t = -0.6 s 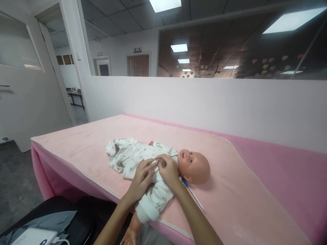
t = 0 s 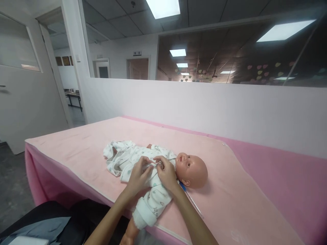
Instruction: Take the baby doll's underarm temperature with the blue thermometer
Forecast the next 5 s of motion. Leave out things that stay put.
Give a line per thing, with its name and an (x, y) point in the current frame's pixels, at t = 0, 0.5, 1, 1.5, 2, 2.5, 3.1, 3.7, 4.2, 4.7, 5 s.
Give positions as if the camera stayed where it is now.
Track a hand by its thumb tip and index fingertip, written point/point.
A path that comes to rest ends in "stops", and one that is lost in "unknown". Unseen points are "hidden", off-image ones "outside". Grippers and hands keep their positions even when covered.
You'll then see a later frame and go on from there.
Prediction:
left hand: (152, 165)/(151, 163) (152, 166)/(155, 166) (155, 162)/(155, 160) (151, 159)/(150, 155) (144, 166)/(145, 159) (140, 167)/(142, 162) (140, 168)/(142, 167) (141, 169)/(139, 169) (138, 168)/(140, 165) (137, 166)/(141, 165) (138, 166)/(140, 168)
right hand: (160, 165)/(154, 158) (159, 162)/(158, 155) (159, 162)/(157, 159) (155, 165)/(152, 159) (156, 161)/(154, 160) (143, 164)/(143, 163) stops

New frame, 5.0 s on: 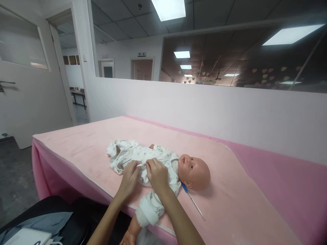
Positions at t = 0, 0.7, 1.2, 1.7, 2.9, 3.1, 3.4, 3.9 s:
blue and white thermometer: (193, 201) (193, 201) (193, 201) (193, 201) (193, 201) (194, 201) (206, 171) (192, 140)
left hand: (140, 165)/(142, 167) (139, 165)/(139, 164) (141, 165)/(140, 160) (135, 160)/(136, 160) (167, 149)/(168, 150) stops
right hand: (148, 163)/(147, 164) (150, 162)/(149, 164) (151, 162)/(149, 163) (156, 167)/(153, 161) (201, 204)/(202, 208) (204, 207)/(203, 217) (229, 167)/(237, 189) (204, 133)/(215, 145)

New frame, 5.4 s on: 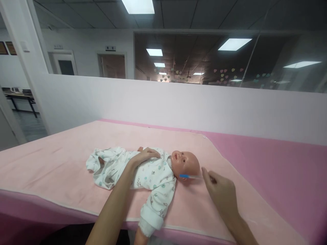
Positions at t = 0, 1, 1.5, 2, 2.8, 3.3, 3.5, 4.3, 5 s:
blue and white thermometer: (192, 177) (190, 192) stops
left hand: (159, 154)/(161, 156) (162, 161)/(166, 160) (162, 160)/(165, 159) (162, 163)/(166, 159) (161, 163)/(164, 161) (162, 163)/(160, 158) (162, 163)/(160, 158) (161, 156)/(162, 158) (148, 164)/(151, 161)
right hand: (205, 168)/(212, 186) (162, 163)/(156, 153) (164, 162)/(161, 153) (165, 162)/(161, 154) (165, 163)/(158, 156) (165, 163)/(160, 156) (165, 162)/(160, 156) (165, 162)/(160, 158) (160, 169)/(154, 164)

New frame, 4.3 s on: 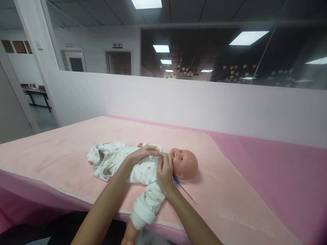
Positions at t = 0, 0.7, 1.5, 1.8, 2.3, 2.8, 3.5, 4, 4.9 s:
left hand: (158, 152)/(159, 154) (145, 159)/(148, 156) (146, 162)/(147, 161) (147, 160)/(145, 160) (147, 156)/(149, 158) (147, 163)/(151, 158) (147, 161)/(150, 159) stops
right hand: (162, 158)/(157, 154) (157, 165)/(150, 160) (153, 161)/(151, 161) stops

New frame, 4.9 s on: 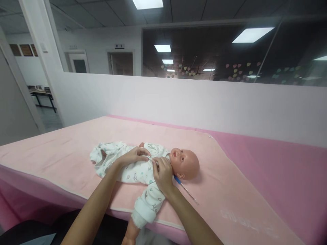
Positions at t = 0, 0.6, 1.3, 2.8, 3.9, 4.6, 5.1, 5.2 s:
left hand: (149, 159)/(151, 157) (145, 160)/(146, 157) (134, 156)/(136, 156) (136, 158)/(136, 156) (136, 158)/(138, 154) (136, 159)/(135, 157) stops

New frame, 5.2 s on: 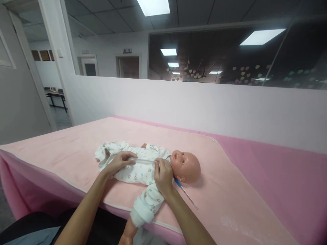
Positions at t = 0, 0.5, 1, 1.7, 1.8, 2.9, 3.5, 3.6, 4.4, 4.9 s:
left hand: (136, 161)/(137, 158) (136, 159)/(136, 159) (136, 159)/(134, 160) (135, 160)/(132, 160) (135, 160)/(131, 160) (136, 158)/(138, 151) (136, 158)/(138, 153) (136, 158)/(138, 153) (136, 157)/(138, 153) (139, 147)/(141, 146)
right hand: (157, 161)/(154, 163) (157, 161)/(154, 163) (157, 162)/(153, 163) (157, 162)/(153, 163) (157, 162)/(153, 163) (156, 162)/(153, 163) (156, 163)/(152, 163) (156, 163)/(152, 163) (157, 163)/(153, 161) (164, 162)/(161, 156)

